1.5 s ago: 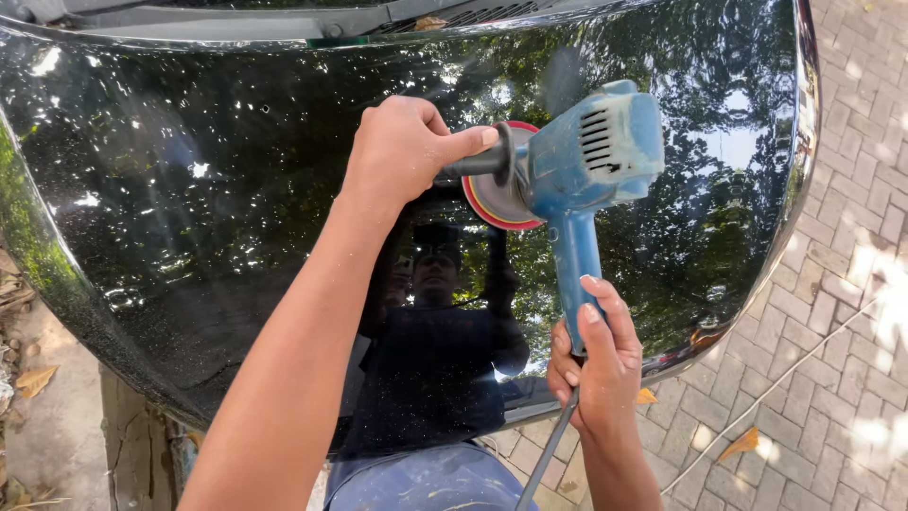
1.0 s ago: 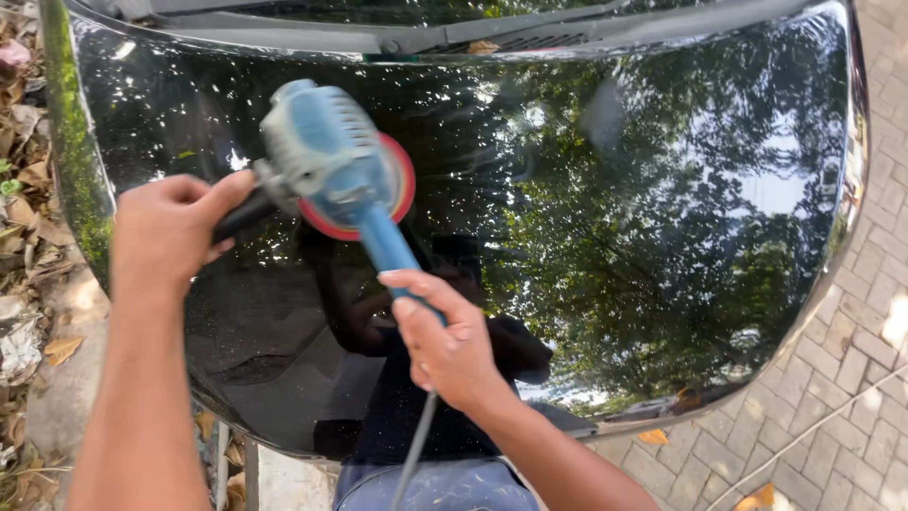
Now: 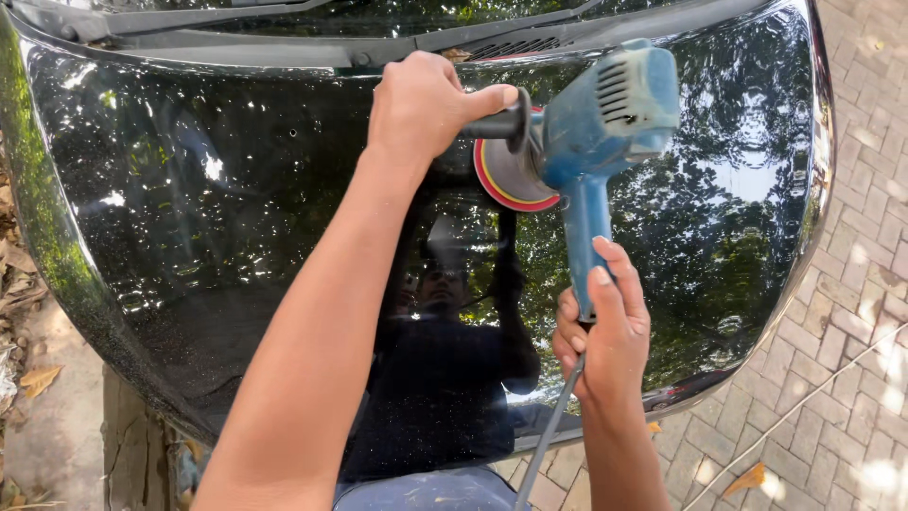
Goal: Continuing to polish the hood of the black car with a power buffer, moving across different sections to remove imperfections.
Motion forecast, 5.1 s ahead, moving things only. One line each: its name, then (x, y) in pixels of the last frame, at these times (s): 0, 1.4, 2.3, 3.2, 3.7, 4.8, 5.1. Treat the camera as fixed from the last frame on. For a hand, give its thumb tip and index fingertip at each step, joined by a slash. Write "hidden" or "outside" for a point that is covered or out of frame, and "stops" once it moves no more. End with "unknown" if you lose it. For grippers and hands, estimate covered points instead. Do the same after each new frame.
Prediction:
blue power buffer with red pad: (585, 135) (580, 144) (292, 172) (370, 181) (311, 226) (260, 322) (326, 340)
left hand: (513, 95)/(442, 112) (498, 119)/(464, 134) (201, 189)/(199, 215) (272, 187)/(264, 212) (217, 242)/(210, 271) (166, 362)/(172, 377) (233, 365)/(235, 383)
right hand: (597, 274)/(595, 242) (581, 294)/(579, 265) (367, 318)/(346, 292) (429, 327)/(414, 298) (393, 361)/(372, 335) (361, 431)/(341, 417) (421, 459)/(403, 442)

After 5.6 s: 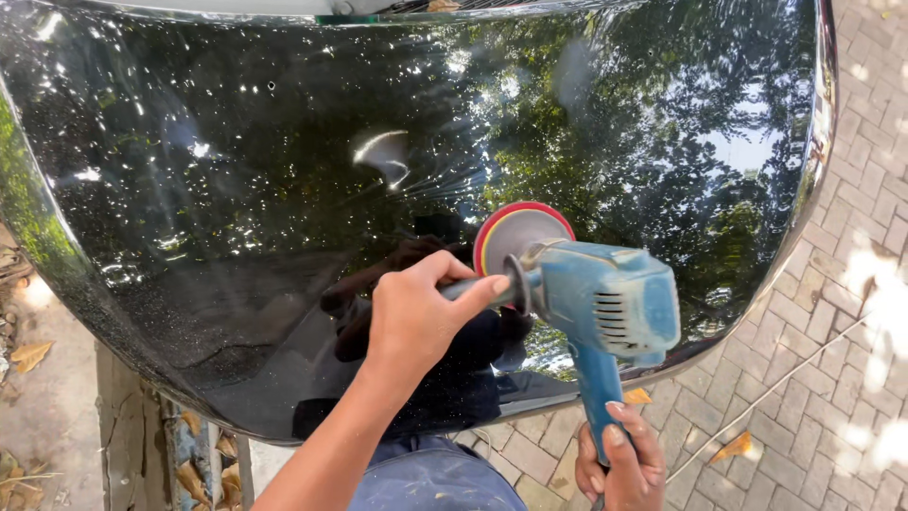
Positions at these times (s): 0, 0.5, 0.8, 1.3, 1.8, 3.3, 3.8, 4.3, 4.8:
blue power buffer with red pad: (585, 295) (291, 347) (337, 386) (596, 383) (344, 414) (646, 281) (635, 309) (619, 432) (667, 325)
left hand: (502, 282)/(474, 297) (210, 388)/(217, 408) (258, 419)/(273, 436) (524, 397)/(473, 400) (282, 449)/(275, 502) (580, 282)/(538, 335) (569, 301)/(528, 349) (568, 450)/(536, 463) (611, 342)/(584, 389)
right hand: (615, 433)/(610, 408) (398, 443)/(381, 435) (438, 485)/(424, 471) (633, 508)/(631, 489) (450, 503)/(437, 497) (708, 398)/(700, 377) (682, 428)/(665, 406) outside (708, 386)/(712, 406)

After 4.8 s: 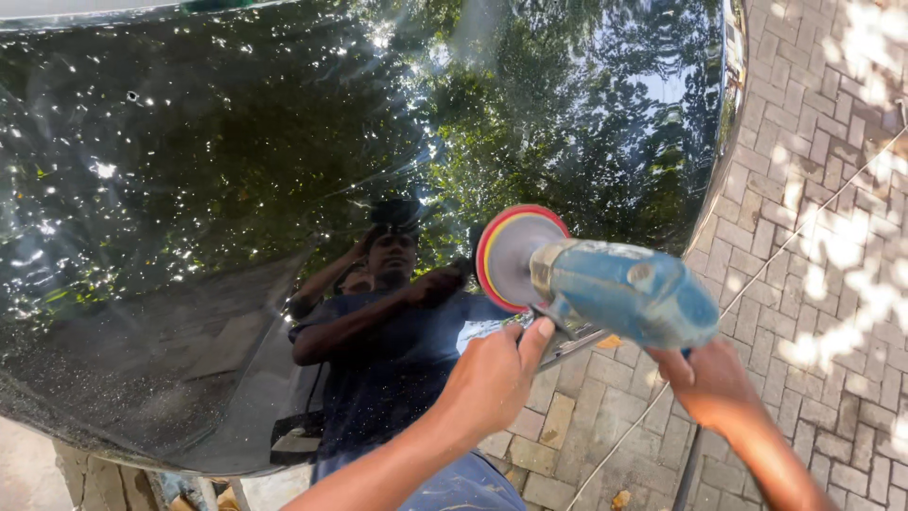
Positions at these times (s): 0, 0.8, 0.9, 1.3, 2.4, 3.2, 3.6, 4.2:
blue power buffer with red pad: (603, 287) (576, 69) (566, 51) outside (589, 331) (534, 91) (487, 8) (573, 234)
left hand: (544, 320)/(527, 369) (496, 108)/(499, 185) (490, 86)/(493, 165) (450, 22)/(464, 76) (514, 400)/(527, 360) (452, 177)/(454, 139) (405, 99)/(409, 63) (502, 309)/(503, 266)
right hand: (652, 338)/(659, 354) (634, 121)/(679, 186) (629, 96)/(666, 175) (598, 19)/(650, 106) (647, 388)/(644, 379) (596, 144)/(624, 211) (556, 66)/(601, 165) (636, 289)/(645, 339)

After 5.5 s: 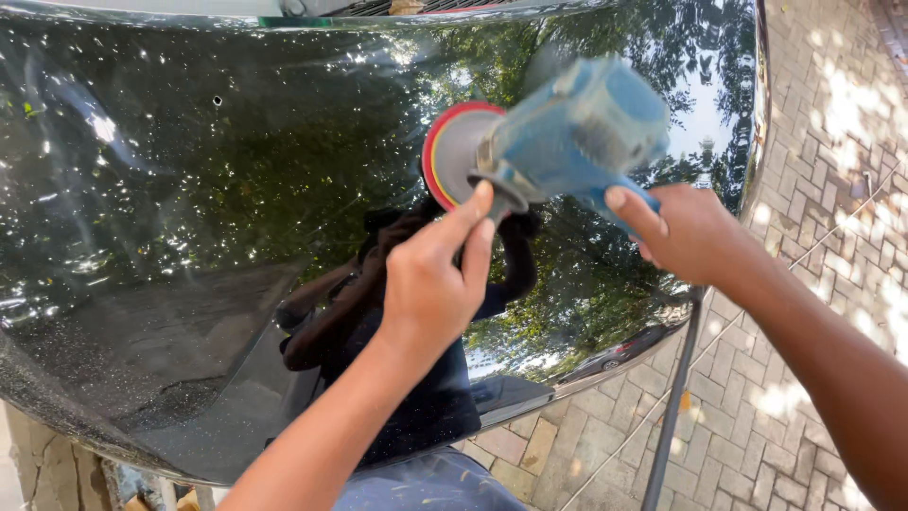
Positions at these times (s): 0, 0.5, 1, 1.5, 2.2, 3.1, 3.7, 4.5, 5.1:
blue power buffer with red pad: (560, 142) (547, 143) (570, 340) (531, 386) (472, 128) (507, 296) (465, 393) (357, 74) (359, 210)
left hand: (483, 227)/(485, 191) (468, 227)/(468, 190) (503, 427)/(507, 392) (467, 480)/(470, 445) (398, 233)/(396, 194) (435, 401)/(432, 364) (399, 504)/(401, 461) (275, 167)/(284, 133) (294, 333)/(288, 291)
right hand: (616, 192)/(644, 258) (601, 195)/(630, 261) (622, 391)/(633, 420) (612, 449)/(608, 445) (540, 178)/(587, 240) (571, 340)/(601, 366) (538, 430)/(561, 419) (438, 106)/(508, 179) (440, 245)/(504, 283)

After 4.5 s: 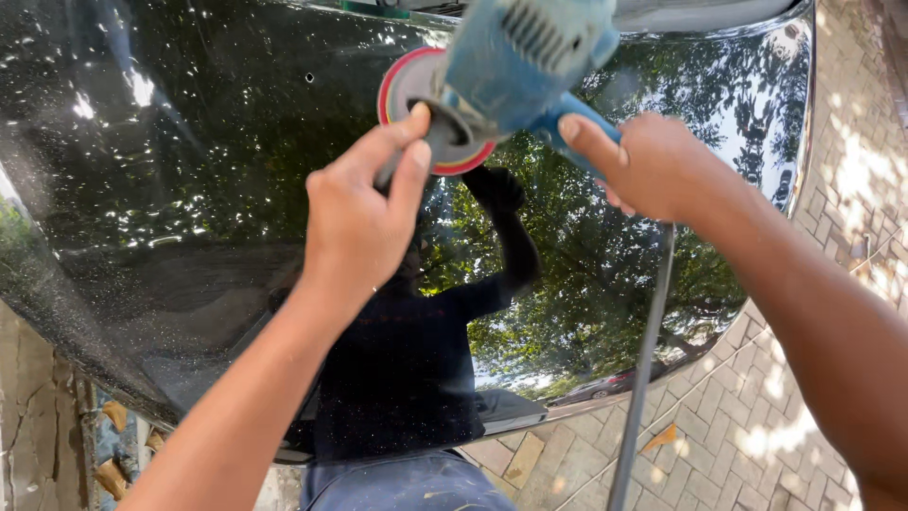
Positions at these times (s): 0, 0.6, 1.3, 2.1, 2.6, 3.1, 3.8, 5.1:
blue power buffer with red pad: (504, 74) (473, 202) (478, 372) (617, 325) (342, 359) (634, 352) (469, 311) (671, 223)
left hand: (420, 151)/(431, 120) (402, 311)/(398, 271) (425, 471)/(424, 442) (537, 367)/(536, 330) (234, 416)/(234, 385) (563, 364)/(546, 341) (375, 354)/(375, 354) (575, 225)/(560, 166)
right hand: (563, 114)/(608, 192) (537, 246)/(588, 291) (551, 404)/(593, 410) (643, 385)/(641, 438) (455, 470)/(431, 409) (647, 469)/(622, 453) (536, 431)/(527, 365) (640, 372)/(642, 345)

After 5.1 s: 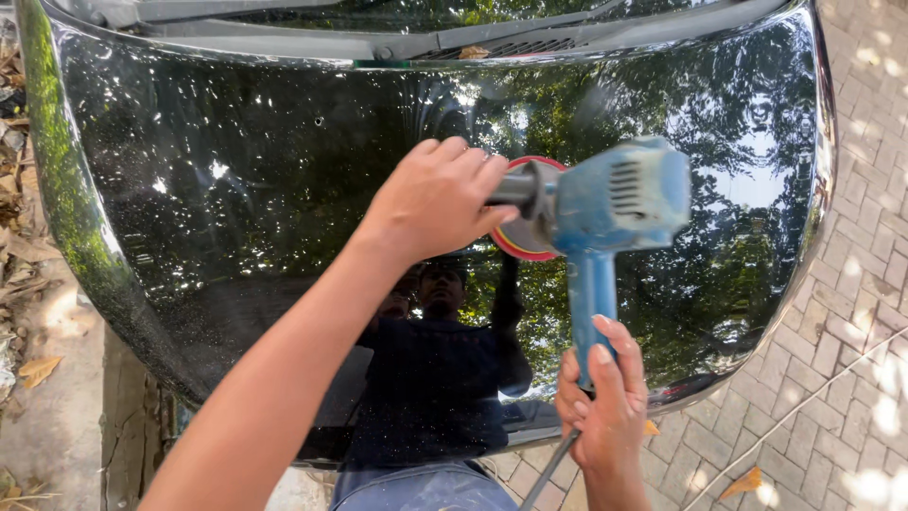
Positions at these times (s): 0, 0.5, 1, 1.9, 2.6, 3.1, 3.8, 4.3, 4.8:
blue power buffer with red pad: (603, 206) (238, 162) (394, 98) (232, 62) (374, 37) (321, 38) (312, 39) (420, 37) (492, 32)
left hand: (516, 216)/(499, 166) (147, 235)/(129, 215) (272, 139)/(274, 116) (144, 88)/(127, 106) (293, 44)/(266, 50) (239, 59)/(213, 63) (230, 62)/(211, 80) (333, 54)/(308, 68) (412, 29)/(355, 62)
right hand: (594, 351)/(595, 325) (320, 301)/(296, 278) (437, 243)/(425, 205) (294, 202)/(277, 172) (405, 185)/(394, 145) (354, 189)/(344, 150) (352, 183)/(337, 150) (445, 184)/(435, 151) (510, 180)/(501, 150)

